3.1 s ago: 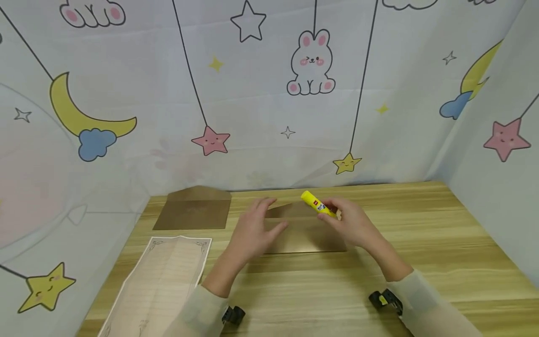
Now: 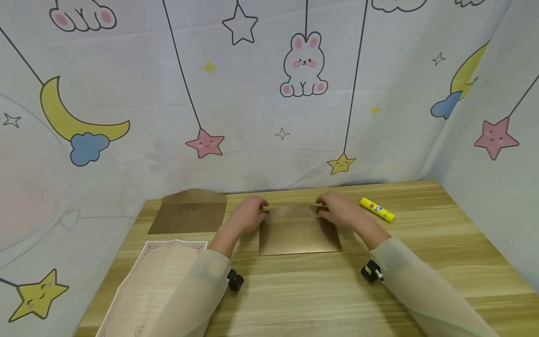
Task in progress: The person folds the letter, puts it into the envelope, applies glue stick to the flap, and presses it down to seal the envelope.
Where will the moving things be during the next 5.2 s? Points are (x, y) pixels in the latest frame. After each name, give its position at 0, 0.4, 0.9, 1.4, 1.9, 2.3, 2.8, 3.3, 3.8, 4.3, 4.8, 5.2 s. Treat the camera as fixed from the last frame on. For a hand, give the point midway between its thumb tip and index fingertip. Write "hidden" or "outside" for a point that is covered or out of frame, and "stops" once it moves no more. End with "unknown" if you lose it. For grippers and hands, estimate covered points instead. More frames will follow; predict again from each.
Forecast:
left hand: (264, 209) (263, 212) (262, 221) (264, 229) (268, 237) (269, 237) (270, 237) (279, 236) (301, 233) (291, 238) (272, 242) (266, 248)
right hand: (312, 207) (312, 208) (315, 217) (314, 225) (289, 232) (279, 230) (312, 227) (316, 226) (314, 226) (314, 226) (315, 227) (321, 234)

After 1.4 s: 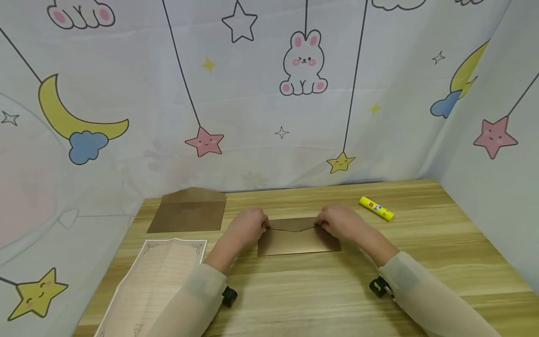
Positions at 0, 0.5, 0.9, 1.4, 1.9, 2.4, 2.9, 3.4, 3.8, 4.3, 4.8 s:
brown paper envelope: (298, 235) (292, 236) (289, 237) (298, 235) (300, 233) (307, 235) (302, 232) (297, 233) (296, 233) (296, 230) (295, 212)
left hand: (263, 227) (268, 235) (269, 236) (270, 235) (278, 235) (301, 232) (291, 237) (272, 240) (266, 247) (261, 249) (260, 228)
right hand: (313, 224) (289, 231) (278, 229) (311, 226) (315, 225) (314, 224) (314, 225) (314, 226) (320, 233) (324, 241) (318, 223)

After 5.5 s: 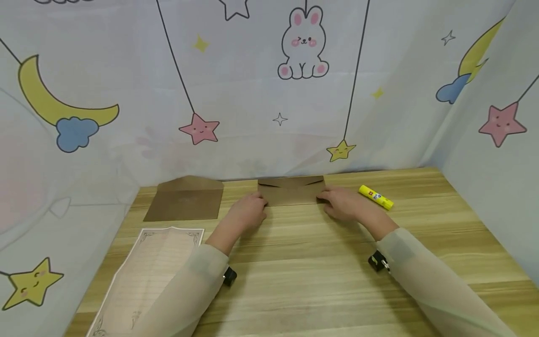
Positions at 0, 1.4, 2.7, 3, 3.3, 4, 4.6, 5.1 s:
cream letter paper with decorative border: (151, 279) (151, 279) (151, 279) (172, 283) (172, 283) (180, 272) (233, 237) (279, 222)
left hand: (262, 208) (183, 216) (153, 247) (153, 247) (157, 248) (154, 223) (197, 193) (243, 186)
right hand: (315, 200) (316, 208) stops

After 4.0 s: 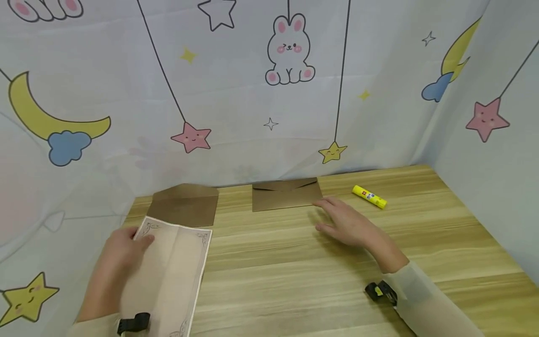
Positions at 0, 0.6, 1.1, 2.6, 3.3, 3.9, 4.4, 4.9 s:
cream letter paper with decorative border: (165, 277) (216, 239) (267, 224) (280, 203) (279, 203) (278, 211) (281, 227) (286, 239)
left hand: (148, 232) (191, 200) (236, 191) (246, 187) (255, 200) (253, 207) (251, 218) (267, 233)

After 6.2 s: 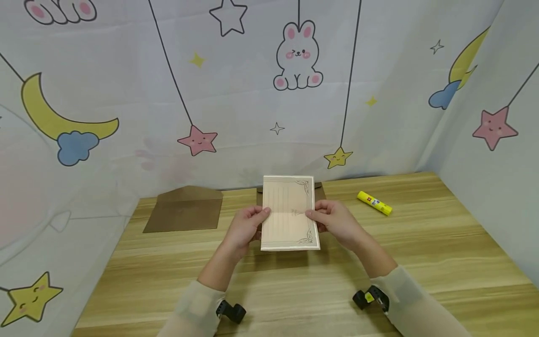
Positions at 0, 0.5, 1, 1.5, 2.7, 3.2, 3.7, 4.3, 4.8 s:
cream letter paper with decorative border: (290, 213) (292, 222) (291, 223) (286, 217) (293, 226) (290, 221) (285, 214) (292, 205) (290, 215)
left hand: (267, 211) (262, 210) (267, 212) (263, 206) (287, 217) (278, 210) (267, 202) (262, 206) (271, 213)
right hand: (301, 213) (305, 204) (304, 204) (303, 205) (290, 215) (294, 211) (301, 208) (309, 200) (304, 209)

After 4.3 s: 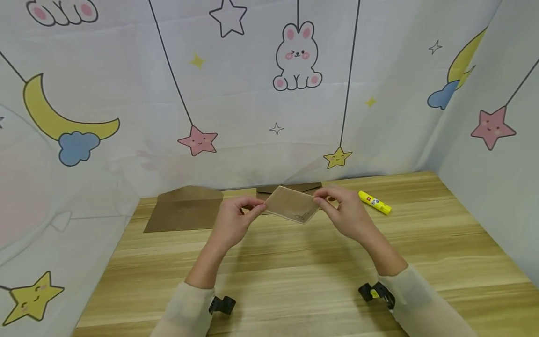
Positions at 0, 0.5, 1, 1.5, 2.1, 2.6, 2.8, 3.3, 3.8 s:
cream letter paper with decorative border: (291, 204) (289, 214) (280, 210) (280, 202) (295, 206) (296, 208) (297, 210) (300, 212) (301, 212)
left hand: (262, 206) (271, 212) (261, 203) (270, 208) (276, 212) (231, 200) (206, 198) (171, 213) (179, 226)
right hand: (308, 199) (303, 209) (304, 196) (295, 205) (299, 204) (300, 205) (302, 206) stops

